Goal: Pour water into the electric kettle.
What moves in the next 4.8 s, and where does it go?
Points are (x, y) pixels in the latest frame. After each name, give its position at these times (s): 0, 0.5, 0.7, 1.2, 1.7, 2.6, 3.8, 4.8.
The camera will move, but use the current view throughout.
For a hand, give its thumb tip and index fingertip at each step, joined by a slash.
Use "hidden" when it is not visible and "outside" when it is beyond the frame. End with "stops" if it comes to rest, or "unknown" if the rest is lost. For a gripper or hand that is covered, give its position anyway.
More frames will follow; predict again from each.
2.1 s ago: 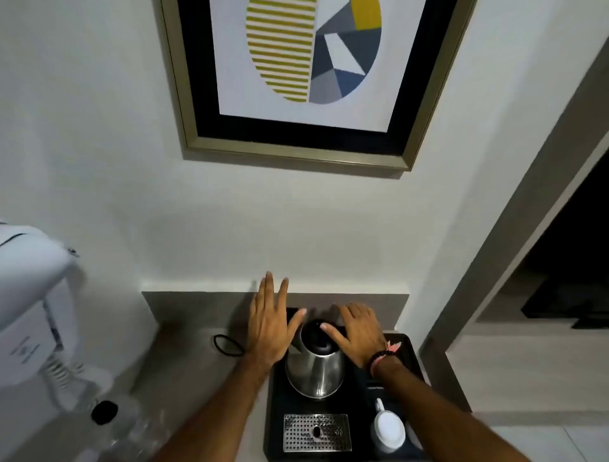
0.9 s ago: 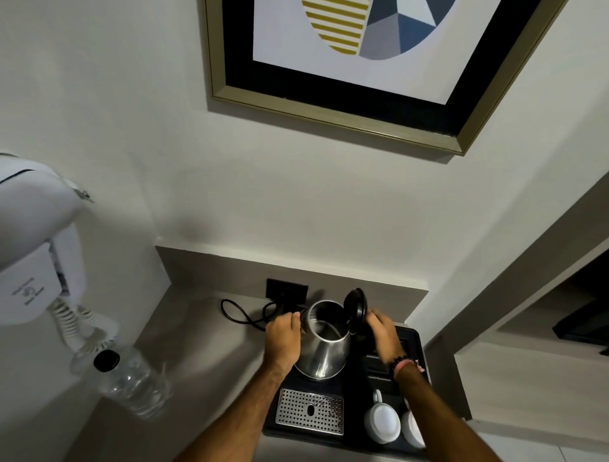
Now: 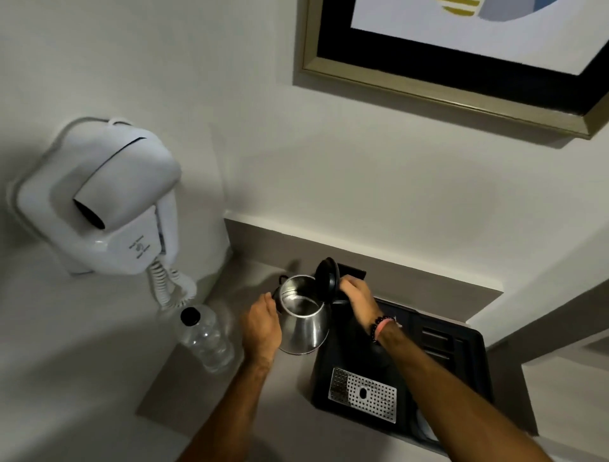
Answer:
stainless steel electric kettle with black lid: (303, 316) (287, 330) stops
clear plastic water bottle: (206, 338) (206, 338) (206, 338) (206, 338) (206, 338) (206, 338) (218, 351) (217, 354)
black bottle cap: (190, 316) (190, 316) (190, 316) (190, 316) (190, 311) (241, 388) stops
left hand: (264, 294)/(269, 308) (247, 312)/(256, 323) (249, 311)/(256, 323) (207, 314)/(187, 302) (204, 311)/(184, 309) (240, 368)/(175, 350) (241, 358)/(236, 317) (237, 363)/(226, 331)
right hand: (336, 282)/(334, 292) (310, 294)/(311, 304) (309, 294)/(304, 300) (312, 296)/(311, 270) (311, 295)/(312, 273) (312, 296)/(313, 274) (310, 295)/(316, 268) (310, 295)/(316, 269)

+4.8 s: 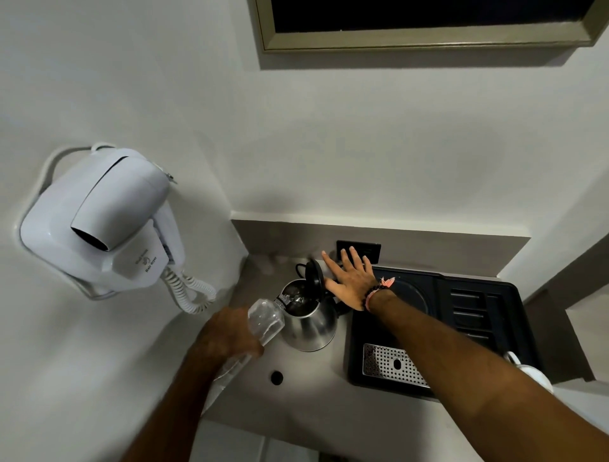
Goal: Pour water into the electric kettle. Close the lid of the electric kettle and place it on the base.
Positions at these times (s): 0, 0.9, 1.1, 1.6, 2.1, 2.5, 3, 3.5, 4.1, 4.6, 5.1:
clear plastic water bottle: (241, 349) (242, 348) (234, 337) stops
black bottle cap: (277, 378) (277, 378) (277, 378) (277, 378) (275, 377) (277, 370) (213, 317) stops
left hand: (262, 354)/(248, 327) (267, 346)/(248, 312) (257, 334)/(224, 314) (255, 329)/(210, 328) (277, 381)/(275, 381) (280, 375)/(278, 374) (214, 317)/(208, 314) (213, 319)/(210, 310) (301, 309)/(277, 284) (308, 312)/(277, 288) (284, 297)/(281, 300)
right hand: (322, 278)/(325, 252) (324, 279)/(326, 254) (325, 278)/(325, 255) (326, 279)/(326, 256) (324, 279)/(325, 256) (324, 279)/(324, 256) (325, 279)/(325, 257) (325, 280)/(325, 259) (303, 306)/(300, 269) (305, 306)/(300, 270) (321, 301)/(317, 283)

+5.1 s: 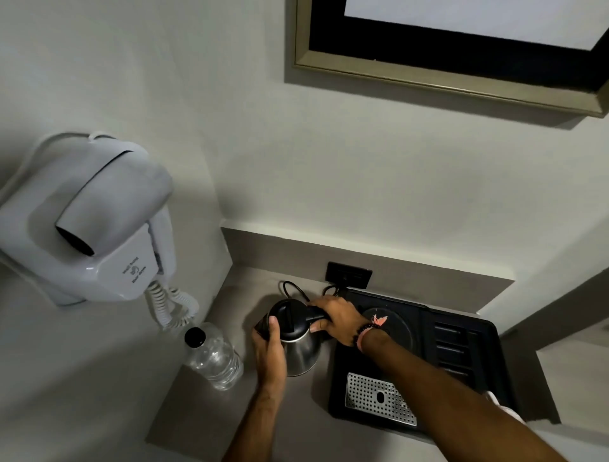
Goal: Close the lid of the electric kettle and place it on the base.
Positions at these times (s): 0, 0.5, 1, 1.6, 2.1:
stainless steel electric kettle with black lid: (295, 337) (322, 314) (401, 327) (408, 330) (404, 332)
left hand: (272, 318)/(267, 320) (300, 287)/(295, 288) (387, 294)/(368, 293) (399, 307)/(377, 302) (400, 282)/(356, 266)
right hand: (311, 327)/(307, 306) (336, 300)/(337, 283) (419, 315)/(422, 297) (426, 323)/(431, 305) (439, 337)/(456, 313)

